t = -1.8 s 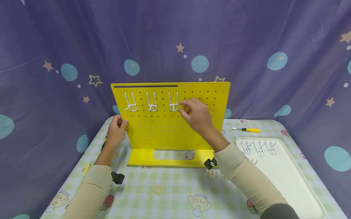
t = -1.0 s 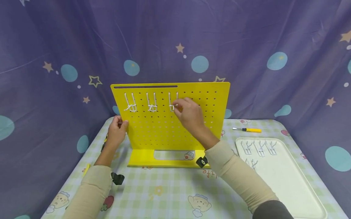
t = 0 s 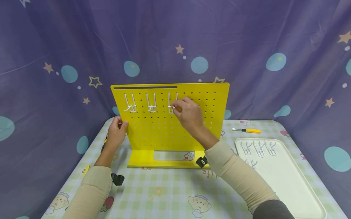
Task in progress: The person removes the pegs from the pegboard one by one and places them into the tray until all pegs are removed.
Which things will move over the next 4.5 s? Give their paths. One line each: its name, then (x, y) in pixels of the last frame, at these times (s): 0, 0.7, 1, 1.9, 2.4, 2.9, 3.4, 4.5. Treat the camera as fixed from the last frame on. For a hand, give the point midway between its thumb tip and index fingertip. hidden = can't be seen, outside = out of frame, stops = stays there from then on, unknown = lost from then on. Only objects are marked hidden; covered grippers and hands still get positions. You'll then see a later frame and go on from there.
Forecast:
white wire peg hook: (172, 105) (176, 104) (184, 108) (224, 124) (246, 131) (263, 153) (265, 167) (265, 169)
right hand: (168, 106) (173, 107) (181, 111) (222, 125) (244, 137) (259, 153) (262, 166) (264, 168)

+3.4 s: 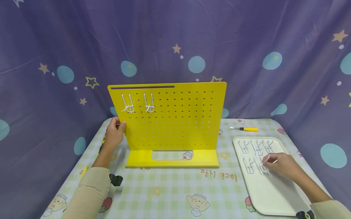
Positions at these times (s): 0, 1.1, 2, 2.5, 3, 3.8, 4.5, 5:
right hand: (259, 164) (262, 166) (244, 138) (209, 122) (170, 113) (146, 108) (144, 107) (142, 106)

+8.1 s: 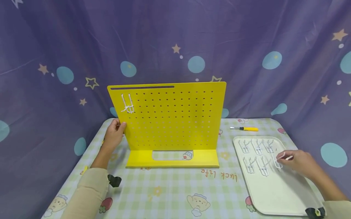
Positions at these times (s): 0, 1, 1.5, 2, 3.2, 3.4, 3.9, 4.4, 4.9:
white wire peg hook: (278, 160) (279, 167) stops
right hand: (273, 161) (274, 166) (278, 153) (251, 132) (157, 113) (146, 113) (130, 111) (124, 108) (123, 108)

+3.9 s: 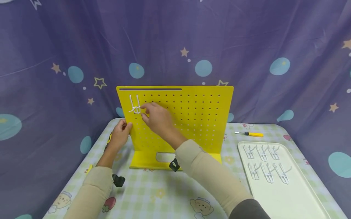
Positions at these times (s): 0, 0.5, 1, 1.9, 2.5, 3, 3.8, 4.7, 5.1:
white wire peg hook: (135, 107) (135, 106) (134, 106) (133, 106) (130, 107) (143, 114) (194, 130) (243, 167) (258, 186)
right hand: (137, 111) (132, 108) (131, 108) (129, 108) (126, 109) (139, 117) (190, 132) (240, 169) (254, 185)

